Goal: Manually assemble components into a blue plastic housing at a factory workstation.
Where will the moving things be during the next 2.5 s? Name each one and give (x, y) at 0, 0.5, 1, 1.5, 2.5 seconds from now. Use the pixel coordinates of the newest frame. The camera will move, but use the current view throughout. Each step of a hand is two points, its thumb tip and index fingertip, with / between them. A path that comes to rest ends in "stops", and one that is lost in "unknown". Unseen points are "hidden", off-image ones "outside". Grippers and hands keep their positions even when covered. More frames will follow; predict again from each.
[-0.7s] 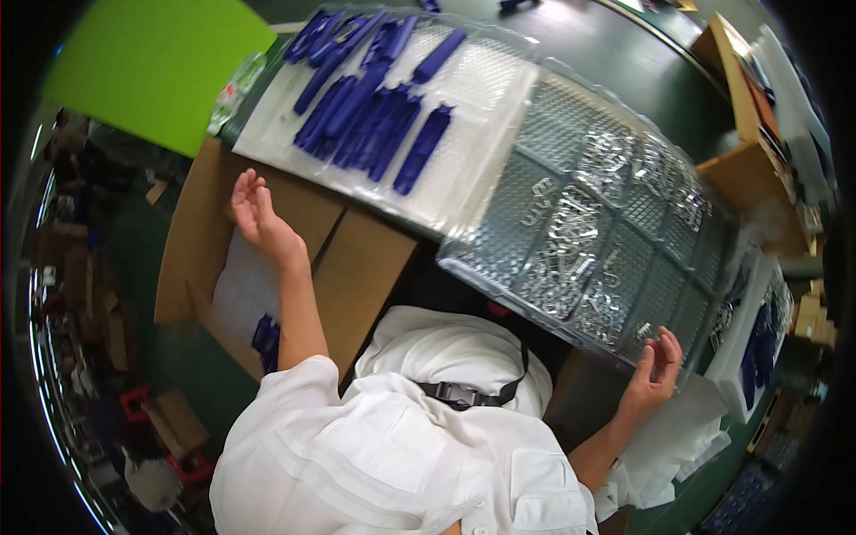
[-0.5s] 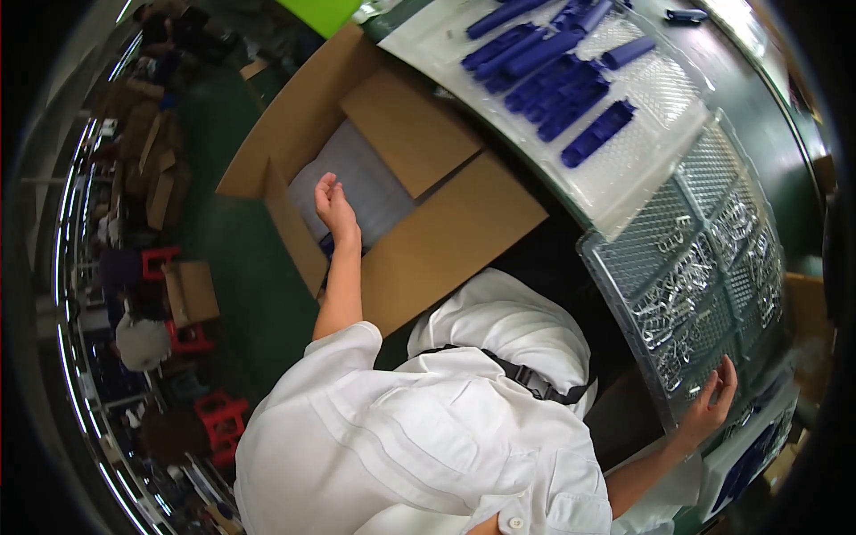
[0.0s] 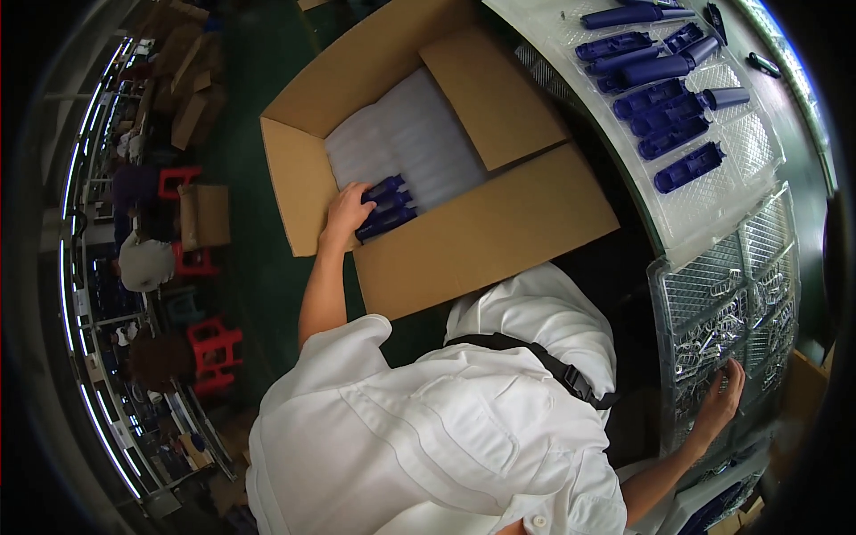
blue plastic housing: (380, 189) (356, 160) (610, 220) (678, 288) (660, 333)
small silver metal clip: hidden hidden hidden (734, 345) (706, 394)
left hand: (372, 202)/(368, 186) (348, 148)/(354, 145) (606, 199)/(619, 186) (703, 292)/(703, 280) (694, 315)/(697, 341)
right hand: (725, 375)/(735, 358) (714, 383)/(719, 381) (729, 338)/(738, 325) (728, 353)/(737, 348) (709, 394)/(723, 375)

